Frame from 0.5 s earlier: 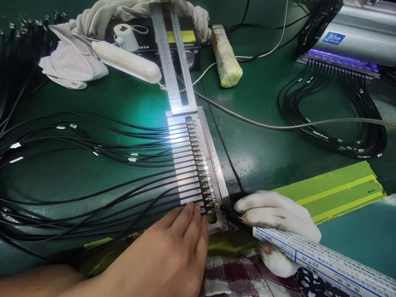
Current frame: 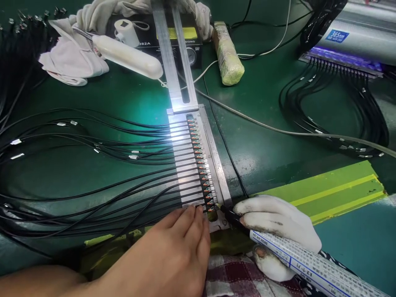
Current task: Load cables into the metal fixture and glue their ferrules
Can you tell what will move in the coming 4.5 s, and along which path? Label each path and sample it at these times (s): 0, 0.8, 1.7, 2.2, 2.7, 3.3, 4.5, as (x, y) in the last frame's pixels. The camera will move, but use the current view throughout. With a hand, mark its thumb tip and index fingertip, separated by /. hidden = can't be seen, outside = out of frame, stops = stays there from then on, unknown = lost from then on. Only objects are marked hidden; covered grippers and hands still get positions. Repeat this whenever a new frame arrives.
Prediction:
glue pen with blue-and-white label and black tip: (303, 259) (292, 251) (293, 251) (296, 254) (295, 249) stops
left hand: (205, 255)/(212, 226) (207, 248)/(214, 225) (210, 249)/(217, 228) (212, 256)/(213, 225) (214, 255)/(216, 225) stops
right hand: (254, 247)/(242, 226) (259, 244)/(243, 226) (258, 241)/(244, 228) (253, 242)/(243, 223) (253, 239)/(244, 220) (255, 242)/(244, 221) (257, 244)/(244, 225)

